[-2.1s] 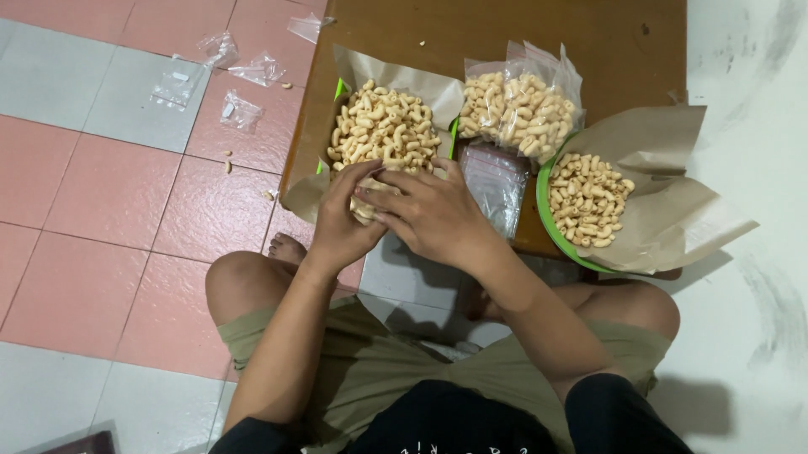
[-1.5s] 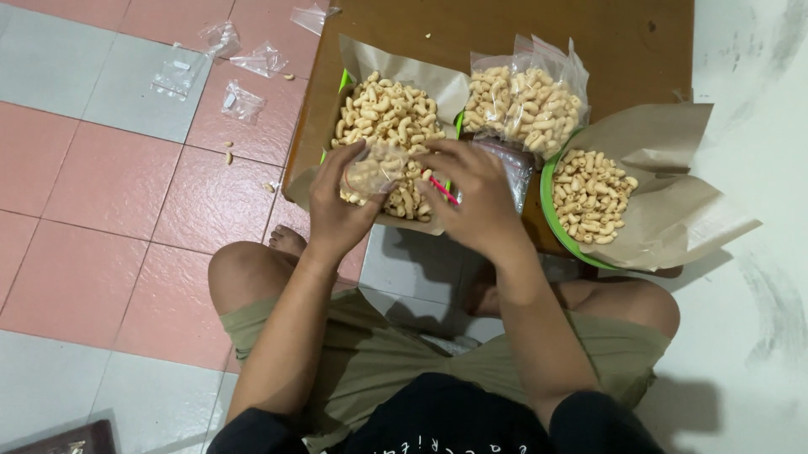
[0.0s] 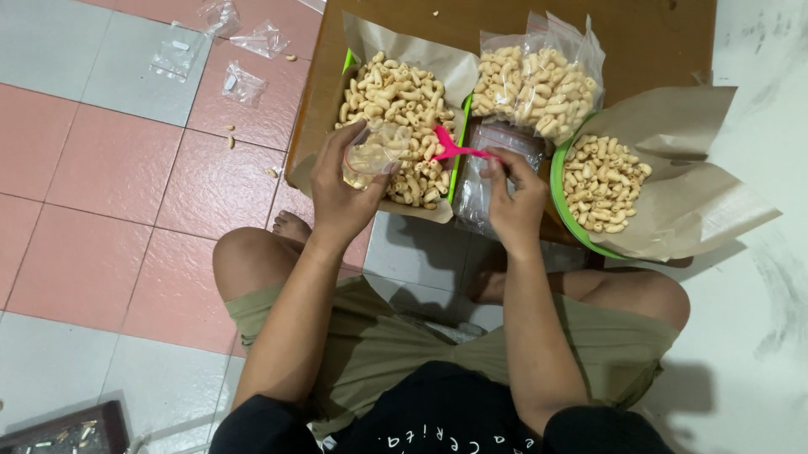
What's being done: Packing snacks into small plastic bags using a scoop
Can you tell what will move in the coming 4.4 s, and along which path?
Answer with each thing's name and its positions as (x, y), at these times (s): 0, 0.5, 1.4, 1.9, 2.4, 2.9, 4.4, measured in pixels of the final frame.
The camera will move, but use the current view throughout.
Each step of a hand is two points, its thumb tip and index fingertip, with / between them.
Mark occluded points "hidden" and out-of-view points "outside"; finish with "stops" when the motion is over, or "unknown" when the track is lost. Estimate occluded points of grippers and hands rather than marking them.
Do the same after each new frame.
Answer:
small clear plastic snack bag: (375, 153) (375, 154) (388, 163) (384, 158) (392, 157) (391, 159) (374, 148)
pink plastic scoop: (457, 150) (465, 152) (473, 147) (481, 146) (497, 140) (498, 143) (467, 158)
left hand: (395, 165)/(362, 122) (397, 165)/(363, 122) (408, 173)/(378, 133) (411, 168)/(361, 123) (419, 165)/(371, 117) (418, 169)/(367, 120) (404, 159)/(342, 113)
right hand: (497, 161)/(488, 150) (500, 157)/(509, 148) (496, 146)/(503, 152) (523, 144)/(526, 155) (554, 144)/(552, 156) (553, 144)/(549, 155) (476, 163)/(491, 168)

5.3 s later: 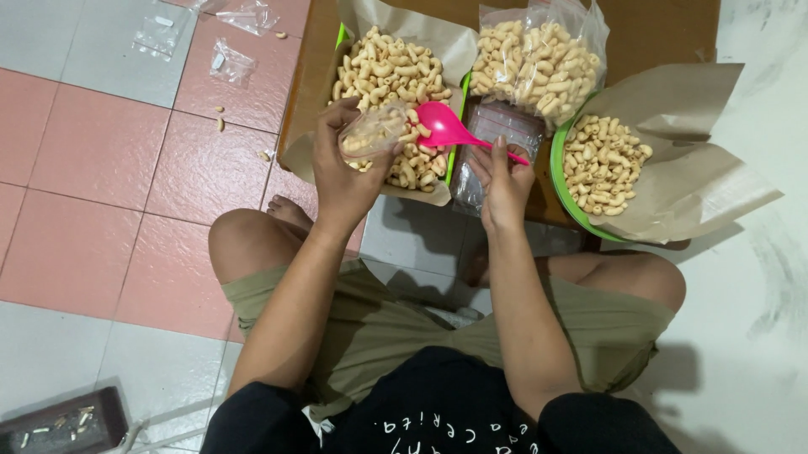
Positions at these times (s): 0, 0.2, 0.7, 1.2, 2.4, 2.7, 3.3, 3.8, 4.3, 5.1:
small clear plastic snack bag: (374, 132) (373, 129) (376, 132) (386, 136) (376, 133) (380, 134) (385, 133) (391, 133) (375, 129) (366, 126)
pink plastic scoop: (461, 134) (462, 133) (474, 125) (483, 117) (470, 132) (495, 124) (504, 109) (479, 127) (472, 146) (453, 139)
left hand: (404, 144)/(356, 116) (402, 144)/(349, 120) (396, 149)/(354, 96) (407, 153)/(366, 96) (382, 152)/(348, 98) (402, 149)/(361, 96) (397, 153)/(363, 98) (408, 149)/(372, 93) (395, 146)/(351, 94) (386, 145)/(343, 96)
right hand: (504, 135)/(504, 146) (505, 136)/(505, 146) (524, 137)/(517, 147) (551, 146)/(558, 150) (507, 136)/(509, 143) (544, 127)/(544, 142) (554, 127)/(556, 139) (521, 168)/(545, 168) (482, 144)/(499, 147) (482, 140)/(486, 148)

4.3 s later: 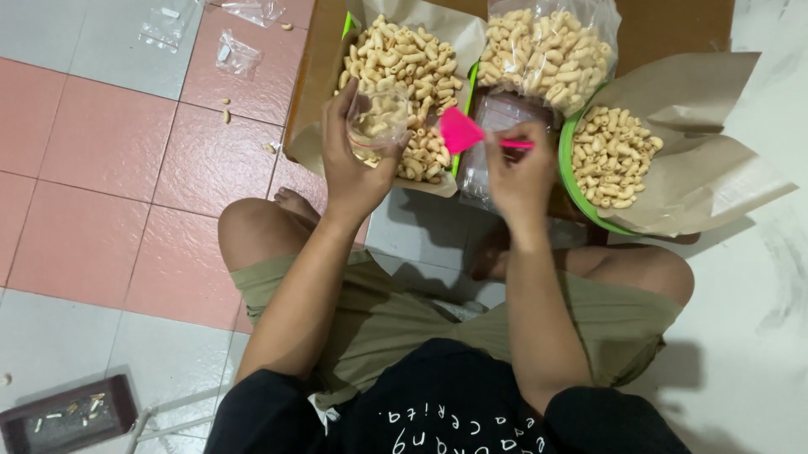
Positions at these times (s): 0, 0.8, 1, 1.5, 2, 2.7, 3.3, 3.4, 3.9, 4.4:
pink plastic scoop: (476, 136) (457, 129) (463, 125) (476, 135) (482, 137) (494, 118) (455, 134) (467, 132) (508, 110) (500, 102)
right hand: (487, 134)/(503, 138) (487, 131)/(490, 139) (499, 129)/(500, 138) (521, 129)/(513, 142) (525, 130)/(524, 141) (539, 151)/(560, 156) (482, 133)/(489, 141) (499, 132)/(506, 143) (561, 124)/(562, 131) (543, 135)/(567, 141)

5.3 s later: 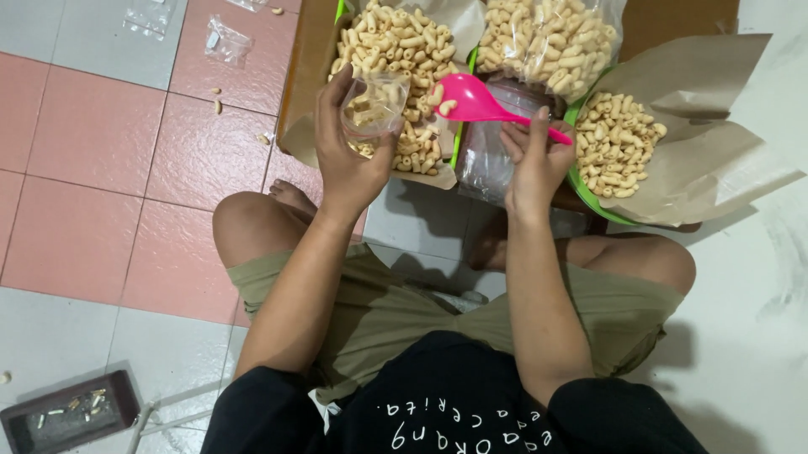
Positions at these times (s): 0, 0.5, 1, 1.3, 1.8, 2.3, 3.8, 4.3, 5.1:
pink plastic scoop: (494, 110) (483, 104) (480, 113) (455, 117) (497, 104) (492, 95) (490, 98) (505, 83) (457, 122)
left hand: (394, 124)/(346, 72) (410, 129)/(365, 73) (389, 124)/(336, 72) (387, 125)/(334, 71) (403, 129)/(356, 71) (409, 130)/(365, 73) (406, 124)/(361, 71) (407, 126)/(363, 73) (395, 123)/(344, 72)
right hand: (543, 112)/(543, 125) (526, 136)/(555, 136) (493, 112)/(511, 112) (489, 115)/(496, 124) (547, 110)/(547, 122) (554, 113)/(567, 117) (532, 102)/(536, 113) (557, 107)/(565, 112) (476, 118)/(488, 126)

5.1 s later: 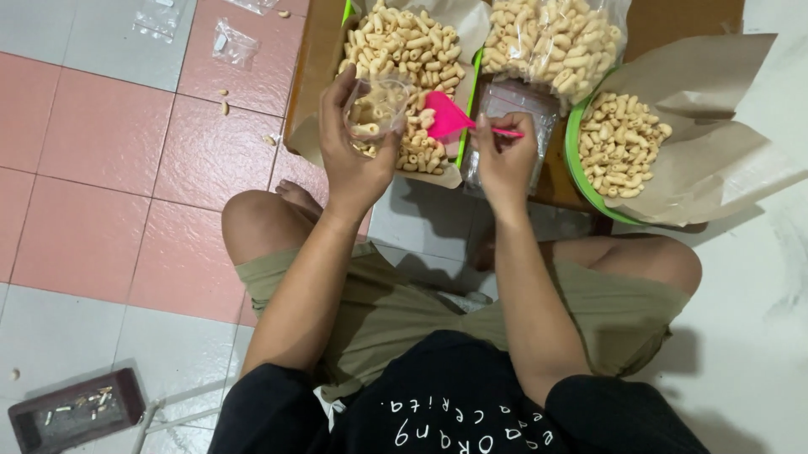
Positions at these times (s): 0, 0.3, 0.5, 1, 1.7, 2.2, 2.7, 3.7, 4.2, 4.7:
pink plastic scoop: (462, 121) (474, 116) (488, 110) (482, 110) (467, 121) (487, 116) (493, 108) (493, 112) (468, 120) (504, 84)
left hand: (401, 121)/(351, 71) (401, 121)/(351, 72) (401, 124)/(356, 72) (416, 127)/(367, 74) (403, 126)/(354, 75) (408, 125)/(360, 75) (409, 126)/(360, 73) (401, 127)/(354, 75) (399, 123)/(353, 75) (410, 127)/(363, 78)
right hand: (481, 117)/(492, 126) (511, 116)/(516, 127) (534, 111)/(538, 125) (527, 143)/(550, 137) (502, 120)/(506, 129) (527, 113)/(533, 128) (538, 109)/(544, 121) (509, 113)/(526, 116) (505, 119)/(508, 130) (561, 111)/(564, 119)

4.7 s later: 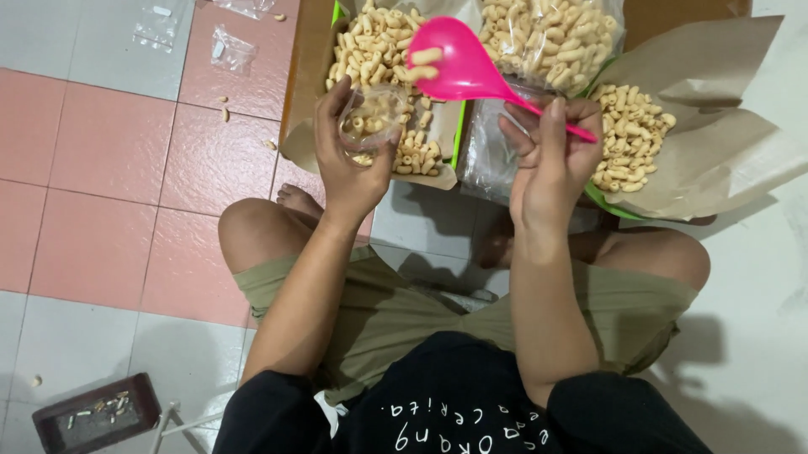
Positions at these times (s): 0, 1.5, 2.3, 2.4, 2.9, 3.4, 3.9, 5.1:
small clear plastic snack bag: (374, 120) (370, 121) (369, 134) (371, 136) (379, 134) (366, 119) stops
pink plastic scoop: (490, 81) (495, 102) (433, 141) (430, 146) (430, 146) (483, 114) (462, 125) (478, 120)
left hand: (396, 129)/(346, 82) (393, 134)/(344, 84) (397, 141)/(350, 85) (398, 142)/(350, 86) (402, 139)/(352, 83) (398, 128)/(328, 79) (380, 129)/(318, 72) (392, 125)/(330, 77)
right hand: (549, 106)/(554, 114) (542, 105)/(541, 114) (459, 170)/(488, 166) (449, 176)/(478, 167) (445, 173)/(472, 166) (494, 114)/(509, 116) (496, 118)/(505, 129) (519, 112)/(526, 124)

